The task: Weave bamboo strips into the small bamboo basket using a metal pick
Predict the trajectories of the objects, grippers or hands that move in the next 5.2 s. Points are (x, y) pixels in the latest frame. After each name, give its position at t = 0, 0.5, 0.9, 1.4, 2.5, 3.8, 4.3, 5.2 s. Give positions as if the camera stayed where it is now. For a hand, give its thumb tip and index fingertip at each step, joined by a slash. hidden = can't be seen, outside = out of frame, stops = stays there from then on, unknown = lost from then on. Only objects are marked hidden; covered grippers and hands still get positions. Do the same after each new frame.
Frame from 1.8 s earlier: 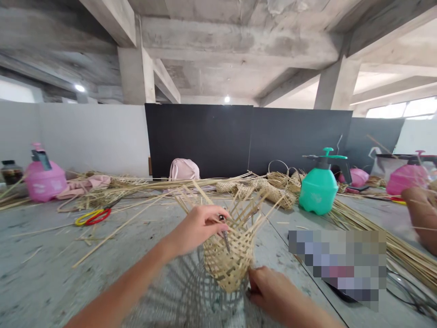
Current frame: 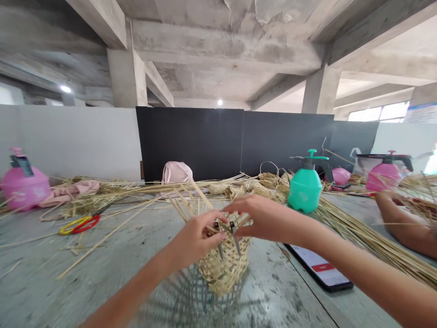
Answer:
small woven bamboo basket: (224, 260) (219, 257) (212, 253) (216, 239) (212, 236) (202, 228) (202, 230) (204, 236)
long metal clip: (219, 244) (192, 223) hidden hidden hidden hidden hidden hidden
long metal clip: (236, 239) (204, 234) (183, 224) hidden hidden hidden hidden hidden
long metal clip: hidden (224, 219) (231, 216) (239, 212) (225, 209) hidden hidden hidden
left hand: (225, 236)/(230, 230) (198, 227)/(194, 224) (182, 218)/(179, 214) (213, 239)/(202, 220) (210, 247)/(194, 215) (205, 242)/(184, 218) (203, 243)/(186, 222) (202, 243)/(195, 230)
right hand: (237, 229)/(228, 219) (283, 187)/(272, 188) (261, 206)/(244, 201) (239, 227)/(252, 201) (222, 197)/(230, 189) unknown

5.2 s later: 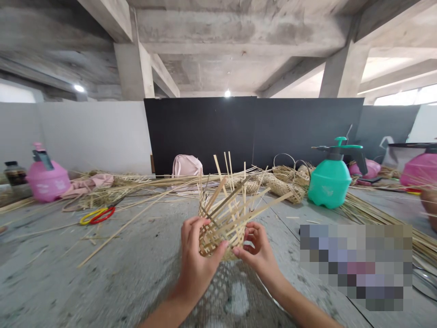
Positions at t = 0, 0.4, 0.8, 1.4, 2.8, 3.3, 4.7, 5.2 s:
small woven bamboo basket: (221, 231) (222, 232) (224, 233) (225, 232) (236, 236) (226, 231) (223, 229) (221, 226)
left hand: (220, 238)/(211, 225) (220, 239)/(213, 225) (220, 239)/(218, 232) (218, 239)/(218, 236) (235, 255)/(216, 221) (225, 246)/(208, 215) (224, 246)/(221, 235) (221, 241)/(217, 234)
right hand: (234, 249)/(247, 228) (234, 248)/(248, 230) (236, 242)/(249, 228) (236, 242)/(249, 230) (265, 215)/(269, 221) (245, 232)/(245, 244) (242, 240)/(237, 232) (232, 243)/(223, 227)

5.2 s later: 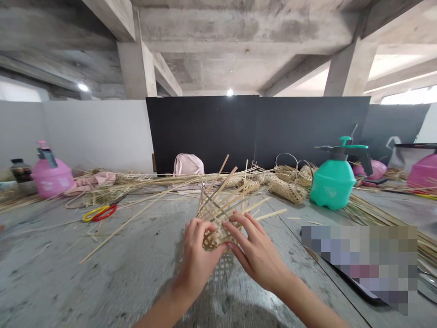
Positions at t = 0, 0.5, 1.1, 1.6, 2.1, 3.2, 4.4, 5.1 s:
small woven bamboo basket: (220, 226) (221, 227) (220, 232) (219, 231) (222, 227) (220, 228) (225, 235) (226, 234)
left hand: (220, 241)/(216, 234) (222, 243)/(218, 238) (223, 237)/(214, 230) (215, 229)/(209, 226) (215, 235)/(215, 237) (219, 246)/(216, 239) (229, 257)/(220, 239) (224, 260)/(230, 240)
right hand: (230, 243)/(222, 227) (233, 240)/(226, 234) (236, 242)/(229, 231) (237, 235)/(234, 227) (241, 233)/(238, 236) (238, 234)/(236, 239) (241, 241)/(237, 236) (225, 253)/(225, 245)

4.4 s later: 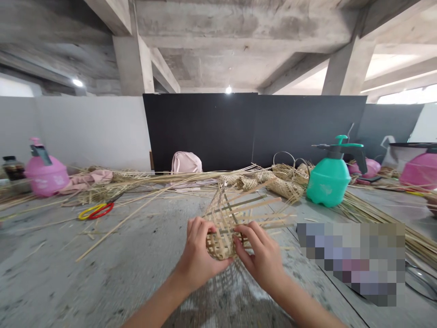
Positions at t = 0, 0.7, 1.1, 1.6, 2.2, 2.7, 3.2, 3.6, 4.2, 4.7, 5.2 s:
small woven bamboo basket: (223, 232) (224, 231) (222, 234) (225, 233) (224, 235) (224, 235) (227, 236) (226, 238) (226, 237) (228, 237) (230, 240)
left hand: (227, 254)/(217, 237) (221, 257)/(227, 237) (222, 254)/(226, 238) (225, 253)/(221, 225) (226, 253)/(223, 233) (229, 259)/(225, 235) (236, 264)/(221, 229) (233, 263)/(221, 236) (231, 259)/(223, 232) (232, 260)/(221, 224) (233, 268)/(227, 227)
right hand: (238, 238)/(234, 233) (223, 249)/(223, 242) (218, 246)/(223, 244) (233, 235)/(231, 225) (228, 234)/(229, 225) (229, 235)/(229, 226) (232, 232)/(231, 229) (230, 230)/(232, 233) (238, 232)/(235, 232) (243, 228)/(239, 219) (242, 224)/(241, 224)

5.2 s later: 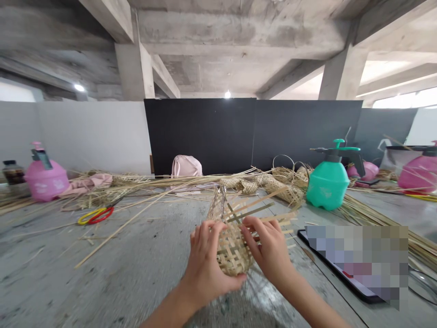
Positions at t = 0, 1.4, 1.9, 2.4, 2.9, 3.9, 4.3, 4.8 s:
small woven bamboo basket: (231, 244) (237, 240) (237, 234) (241, 240) (242, 245) (247, 242) stops
left hand: (235, 274)/(229, 231) (223, 254)/(218, 231) (232, 241)/(237, 228) (230, 220)/(219, 193) (232, 224)/(215, 191) (242, 221)/(247, 227) (249, 225)/(247, 228) (246, 223)/(243, 225)
right hand: (244, 228)/(243, 228) (255, 226)/(254, 219) (248, 226)/(246, 222) (251, 219)/(249, 220) (253, 219)/(249, 217) (255, 223)/(252, 215) (256, 222)/(257, 224) (257, 216)/(265, 226)

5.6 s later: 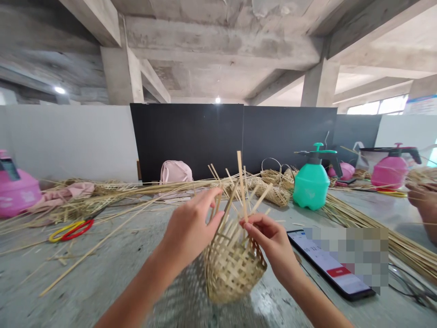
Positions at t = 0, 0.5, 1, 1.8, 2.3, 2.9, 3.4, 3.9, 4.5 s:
small woven bamboo basket: (234, 264) (231, 268) (230, 252) (230, 257) (232, 263) (230, 260) (231, 256) stops
left hand: (220, 212)/(221, 190) (233, 215)/(194, 174) (230, 239)/(226, 226) (223, 249)/(220, 236) (227, 246)/(231, 233) (225, 248)/(227, 240) (234, 223)/(228, 220) (231, 223)/(228, 220) (227, 205)/(228, 213)
right hand: (243, 225)/(244, 227) (245, 229)/(246, 231) (239, 232)/(238, 223) (238, 235)/(239, 233) (241, 233)/(239, 225) (239, 236)/(238, 231) (244, 229)/(243, 225) stops

